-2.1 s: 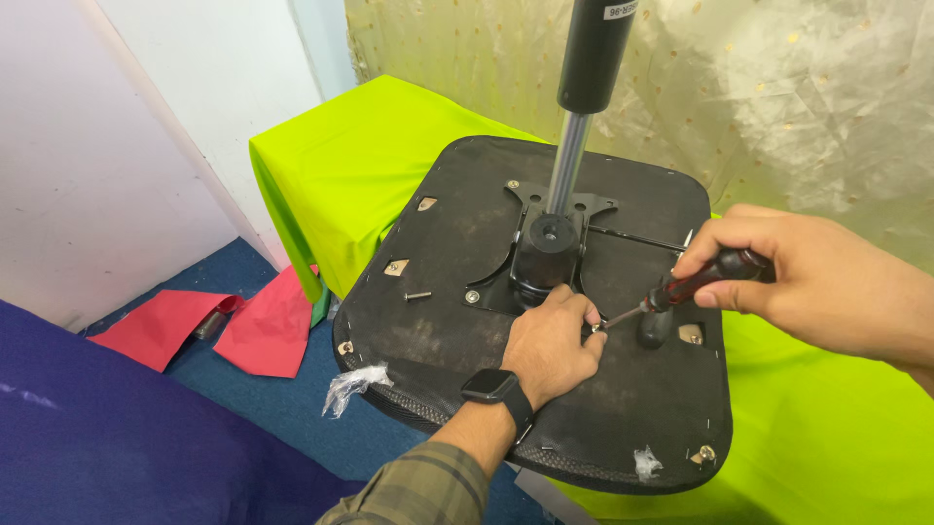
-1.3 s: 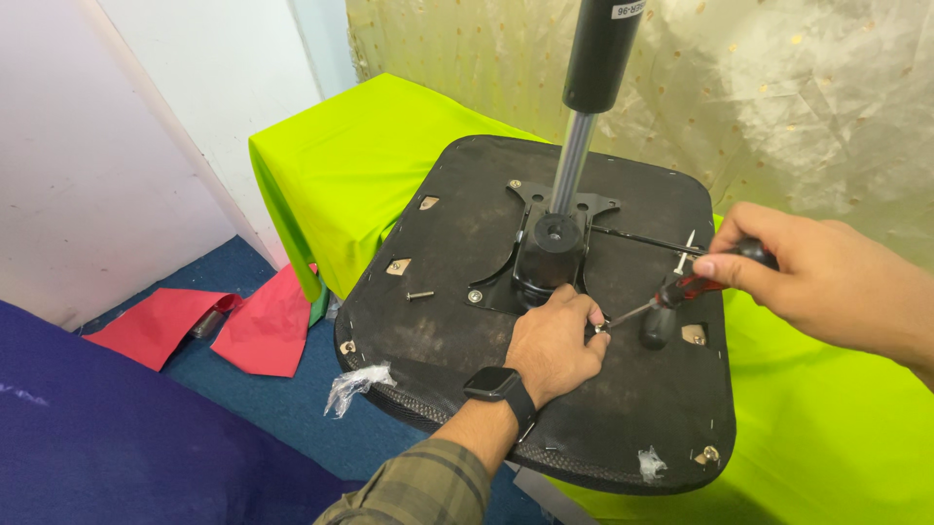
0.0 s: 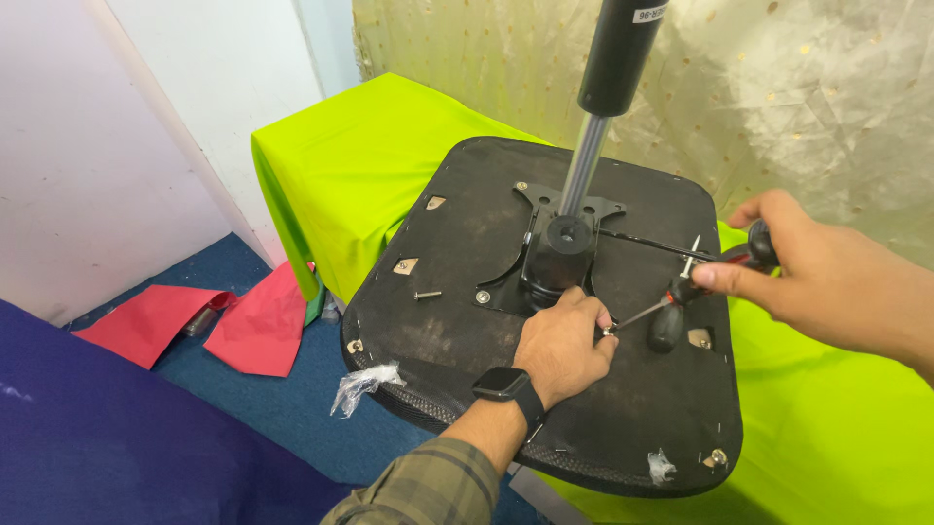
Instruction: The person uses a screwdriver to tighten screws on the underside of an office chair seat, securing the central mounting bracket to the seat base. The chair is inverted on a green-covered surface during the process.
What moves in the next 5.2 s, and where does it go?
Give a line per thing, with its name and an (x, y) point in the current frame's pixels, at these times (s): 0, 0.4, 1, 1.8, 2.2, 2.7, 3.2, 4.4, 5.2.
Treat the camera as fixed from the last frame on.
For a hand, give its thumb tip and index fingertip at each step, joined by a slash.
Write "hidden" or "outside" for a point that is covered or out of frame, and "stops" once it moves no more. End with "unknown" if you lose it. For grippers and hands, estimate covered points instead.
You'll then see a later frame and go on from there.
red and black screwdriver: (698, 283) (700, 281) (705, 290) (702, 285) (705, 292) (706, 290) (730, 286) (726, 287) (721, 285)
right hand: (724, 281)/(762, 243) (712, 281)/(718, 255) (736, 259)/(771, 273) (705, 290)/(688, 266) (721, 295)/(719, 283) (724, 288)/(726, 278) (764, 290)/(752, 271) (755, 290)/(744, 271) (760, 275)/(750, 260)

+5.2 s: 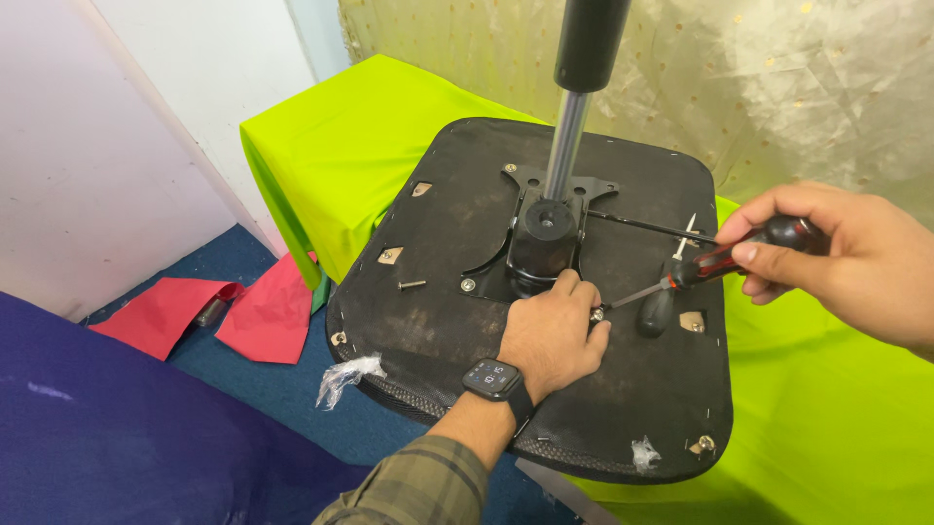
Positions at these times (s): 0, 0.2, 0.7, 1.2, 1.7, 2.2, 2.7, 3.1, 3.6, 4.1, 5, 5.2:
red and black screwdriver: (706, 267) (705, 267) (704, 266) (706, 266) (697, 264) (684, 262) (681, 264) (684, 268) (687, 269) (683, 257) (684, 269) (687, 265)
right hand: (746, 255)/(738, 239) (746, 256)/(736, 240) (744, 255)/(731, 239) (745, 253)/(734, 238) (714, 247)/(713, 198) (709, 270)/(691, 233) (699, 253)/(695, 223) (720, 252)/(741, 221) (701, 277)/(684, 253) (697, 263)/(704, 208) (707, 279)/(696, 256) (725, 253)/(735, 239)

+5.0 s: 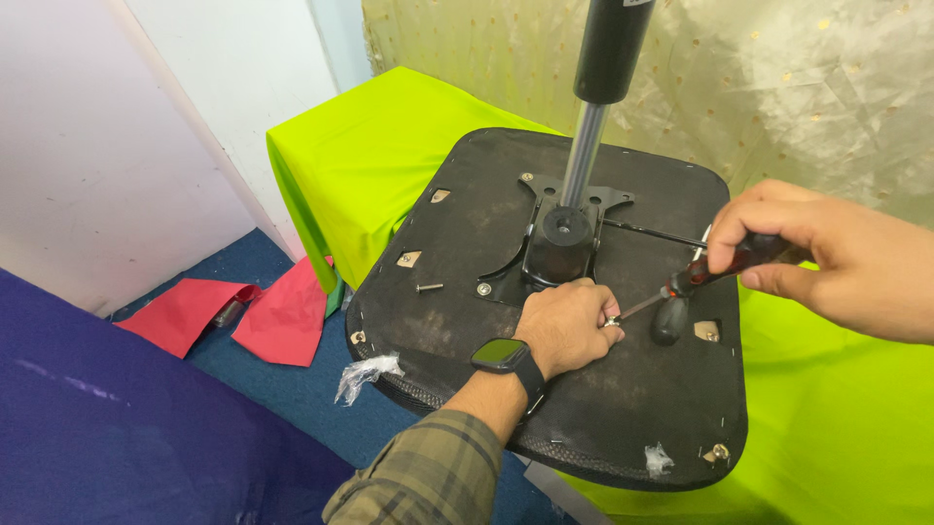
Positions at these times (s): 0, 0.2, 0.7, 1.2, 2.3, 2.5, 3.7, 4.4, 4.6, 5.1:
red and black screwdriver: (699, 274) (702, 272) (722, 263) (727, 266) (755, 255) (765, 251) (689, 330) (682, 335) (685, 332) (672, 303)
silver screw: (611, 322) (614, 321) (617, 316) (612, 321) (624, 286) (620, 299) stops
left hand: (620, 338)/(608, 324) (620, 337)/(609, 324) (627, 327)/(600, 312) (635, 329)/(593, 307) (624, 290)/(628, 268) (603, 308)/(619, 270) (618, 343)/(601, 298) (624, 337)/(592, 311) (609, 334)/(581, 321) (479, 289)/(478, 287)
right hand: (722, 284)/(711, 262) (740, 260)/(750, 247) (753, 238)/(749, 230) (771, 240)/(769, 235) (807, 221)/(803, 220) (809, 222)/(821, 210) (647, 370)/(692, 332) (647, 373)/(688, 332) (646, 372)/(688, 330) (654, 330)/(677, 313)

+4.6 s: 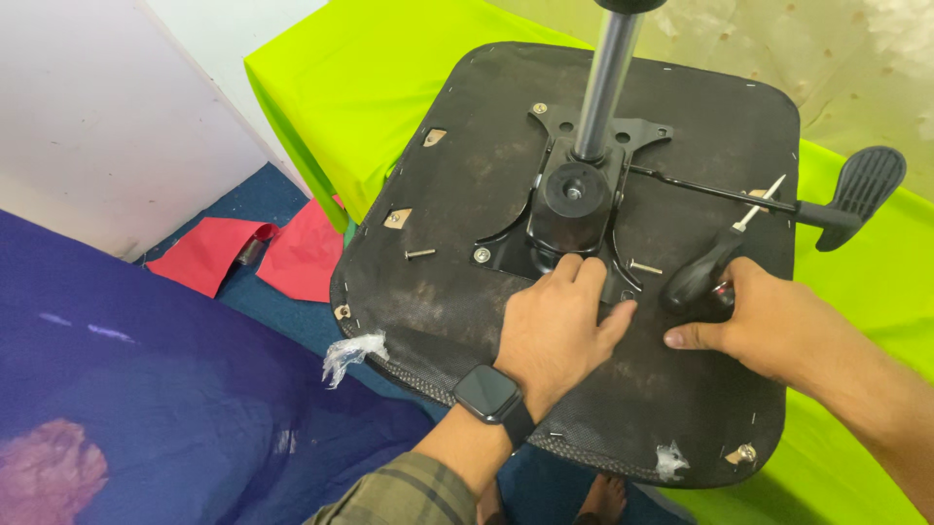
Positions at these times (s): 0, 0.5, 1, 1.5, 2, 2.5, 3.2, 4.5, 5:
red and black screwdriver: (724, 295) (719, 261) (539, 188) (512, 190) (515, 187) (522, 184) (490, 187) (488, 136) (484, 164)
left hand: (628, 307)/(594, 290) (472, 252)/(471, 249) (463, 257)/(469, 245) (461, 262)/(466, 248) (471, 257)/(469, 251) (458, 265)/(469, 249) (459, 261)/(467, 242) (462, 267)/(459, 252) (467, 267)/(472, 253)
right hand: (672, 342)/(729, 290) (685, 301)/(716, 279) (466, 150)/(500, 108) (425, 174)/(464, 148) (450, 180)/(465, 145) (453, 158)/(504, 123) (399, 169)/(432, 142) (451, 170)/(428, 125) (449, 232)/(413, 168)

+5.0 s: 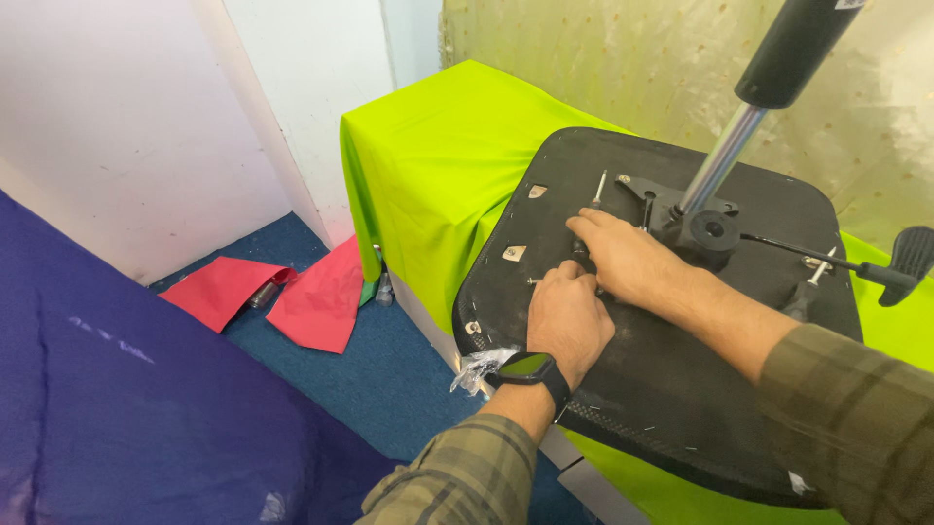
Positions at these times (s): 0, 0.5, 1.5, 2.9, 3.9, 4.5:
black screwdriver: (800, 303) (826, 287) outside (666, 184) (648, 200) (637, 202)
right hand: (586, 269)/(563, 215) (748, 311)/(798, 296) (914, 195)/(919, 155) (655, 229)/(664, 198) (642, 211)/(676, 180) (625, 211)/(670, 183)

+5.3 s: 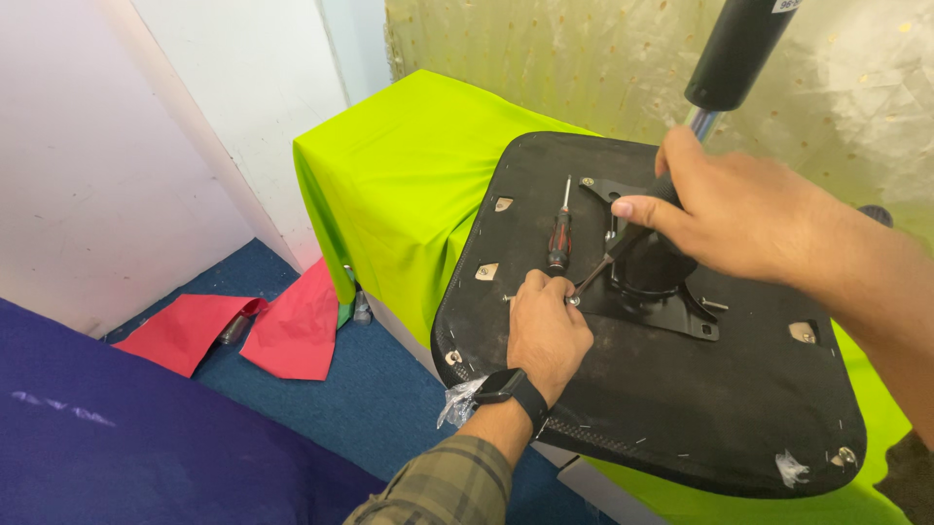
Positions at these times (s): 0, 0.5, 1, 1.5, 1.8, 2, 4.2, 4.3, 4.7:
left hand: (570, 308)/(571, 293) (570, 307)/(573, 293) (570, 308)/(570, 294) (571, 304)/(571, 293) (572, 306)/(570, 293) (571, 308)/(568, 294) (539, 310)/(514, 269) stops
right hand: (637, 213)/(669, 168) (648, 215)/(678, 192) (652, 245)/(627, 200) (658, 225)/(672, 170) (649, 254)/(635, 199) (642, 243)/(666, 208) (635, 236)/(635, 193) (643, 221)/(671, 184) (638, 228)/(659, 181)

